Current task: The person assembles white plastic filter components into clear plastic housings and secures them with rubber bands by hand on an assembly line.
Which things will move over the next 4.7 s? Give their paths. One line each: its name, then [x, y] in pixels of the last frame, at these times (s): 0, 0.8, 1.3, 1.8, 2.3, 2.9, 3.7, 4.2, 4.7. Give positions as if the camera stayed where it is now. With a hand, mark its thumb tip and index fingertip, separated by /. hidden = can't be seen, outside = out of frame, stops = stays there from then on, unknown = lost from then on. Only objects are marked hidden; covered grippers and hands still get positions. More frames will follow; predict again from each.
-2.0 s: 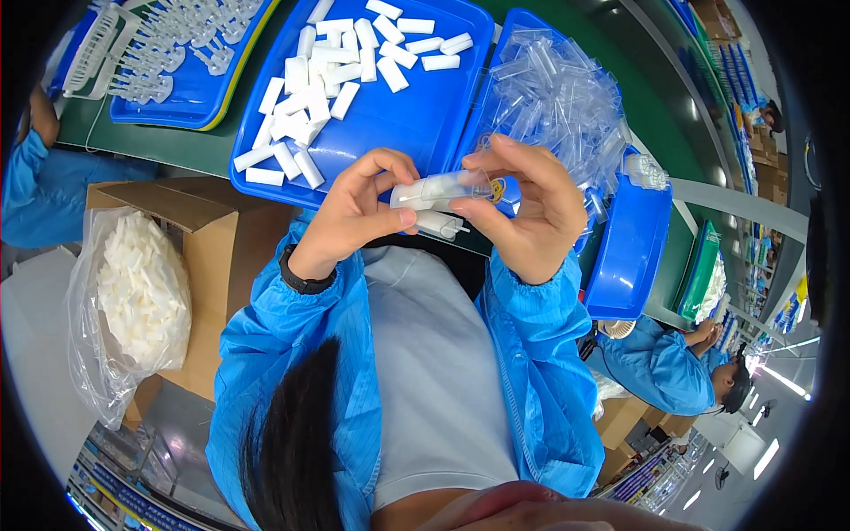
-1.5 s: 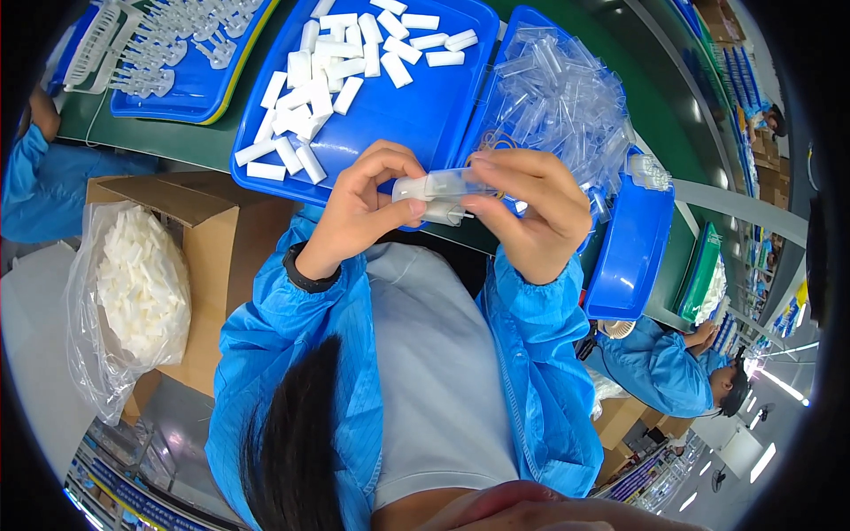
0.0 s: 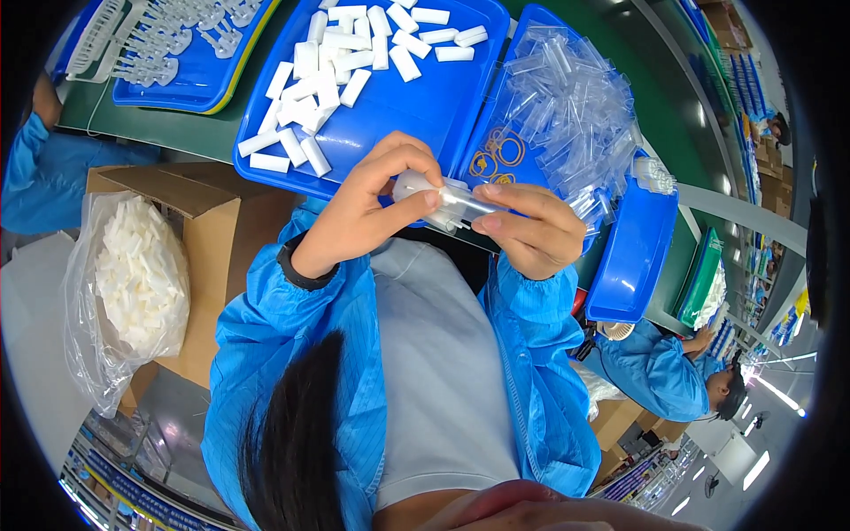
white filter cluster assembly: [428, 202] [427, 210] [416, 186] [424, 190] [432, 192] stops
clear plastic housing: hidden hidden hidden hidden [518, 187] [454, 192] [463, 189] stops
left hand: [438, 199]/[441, 183] [382, 175]/[409, 169] [396, 187]/[393, 165] [413, 204]/[413, 170] [423, 211]/[426, 166] [433, 213]/[440, 177] [432, 208]/[439, 177] [430, 208]/[438, 179] [438, 203]/[444, 175]
right hand: [478, 229]/[487, 213] [458, 221]/[463, 195] [538, 163]/[541, 133] [530, 149]/[541, 124] [507, 202]/[532, 171] [458, 204]/[493, 135] [474, 210]/[482, 179] [493, 217]/[490, 190] [481, 214]/[493, 176]

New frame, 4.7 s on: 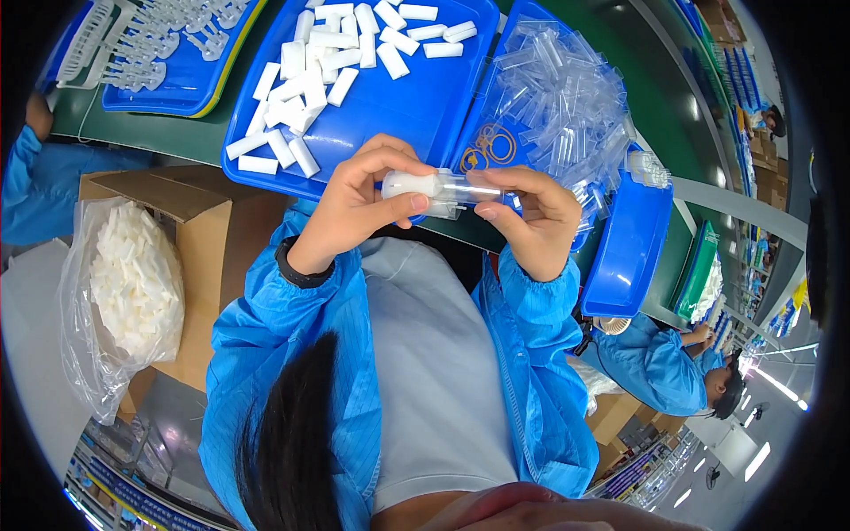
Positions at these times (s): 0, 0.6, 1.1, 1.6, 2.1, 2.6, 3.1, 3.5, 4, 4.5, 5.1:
white filter cluster assembly: [420, 192] [416, 191] [406, 198] [435, 211] [428, 185] [429, 186] [434, 194] [430, 194] [429, 194] [424, 192] [435, 216]
clear plastic housing: hidden hidden hidden hidden hidden [535, 162] [461, 195] [460, 195] [462, 196] [466, 193] [443, 200]
left hand: [427, 202]/[433, 173] [425, 201]/[430, 166] [366, 167]/[403, 152] [392, 169]/[422, 171] [409, 205]/[417, 155] [415, 215]/[423, 158] [432, 214]/[435, 173] [432, 213]/[434, 178] [431, 201]/[435, 178] [426, 185]/[432, 167] [391, 187]/[431, 174]
right hand: [472, 211]/[483, 173] [473, 210]/[486, 182] [474, 217]/[488, 192] [475, 231]/[475, 203] [545, 146]/[560, 114] [524, 170]/[552, 137] [465, 214]/[493, 160] [461, 218]/[484, 171] [467, 218]/[498, 185] [471, 210]/[496, 178] [464, 218]/[465, 187]

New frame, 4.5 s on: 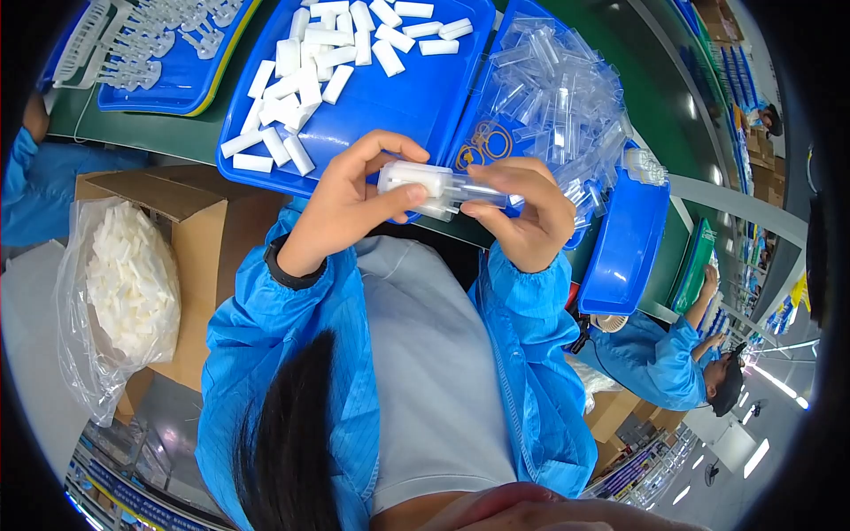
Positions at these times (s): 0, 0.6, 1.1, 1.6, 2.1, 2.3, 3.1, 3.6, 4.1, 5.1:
white filter cluster assembly: [418, 190] [430, 213] [430, 219] [434, 199] [442, 203] [444, 205] [442, 202] [437, 200] [431, 197] [433, 219]
clear plastic housing: [461, 190] [438, 197] [440, 200] hidden hidden hidden hidden hidden hidden hidden
clear plastic housing: hidden hidden hidden hidden [543, 171] [502, 170] [478, 190] [469, 193] [461, 193] [452, 203]
left hand: [420, 182]/[426, 164] [385, 184]/[425, 171] [392, 175]/[438, 180] [410, 195]/[425, 176] [429, 213]/[441, 169] [433, 219]/[440, 172] [439, 223]/[443, 189] [443, 212]/[442, 185] [439, 201]/[434, 184] [376, 178]/[426, 175]
right hand: [466, 208]/[491, 175] [459, 215]/[459, 184] [461, 235]/[458, 197] [535, 151]/[550, 127] [524, 182]/[571, 137] [484, 187]/[530, 140] [473, 209]/[511, 169] [478, 208]/[499, 166] [471, 204]/[493, 170] [473, 227]/[477, 195]

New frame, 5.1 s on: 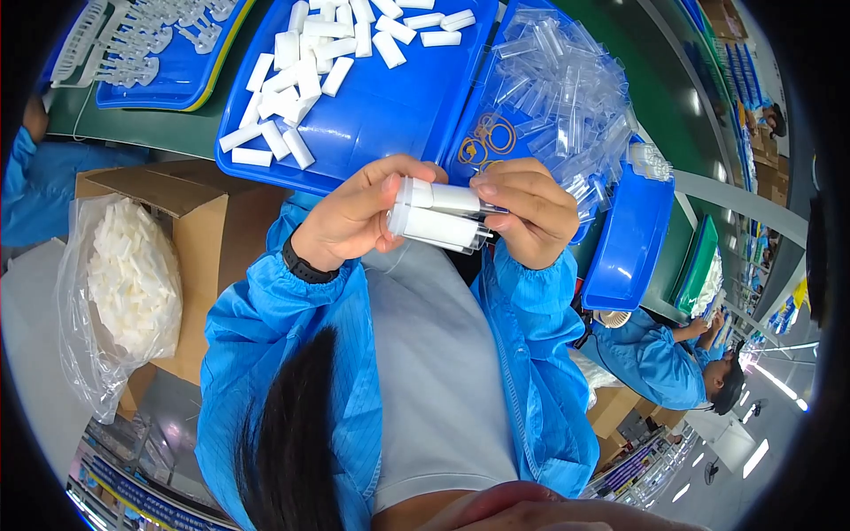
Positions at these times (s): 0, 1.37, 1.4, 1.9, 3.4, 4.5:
white filter cluster assembly: [436, 214] [350, 148] [349, 154] [417, 160] [392, 168] [424, 183]
tan rubber band: hidden hidden hidden [486, 154] [446, 205] [419, 190]
left hand: [376, 172]/[428, 169] [379, 182]/[392, 122] [382, 187]/[390, 131] [452, 192]/[453, 154] [406, 182]/[426, 137] [444, 205]/[432, 112]
right hand: [476, 222]/[480, 189] [504, 155]/[510, 152] [505, 156]/[511, 152] [499, 169]/[505, 159] [482, 269]/[469, 260] [417, 236]/[453, 160]

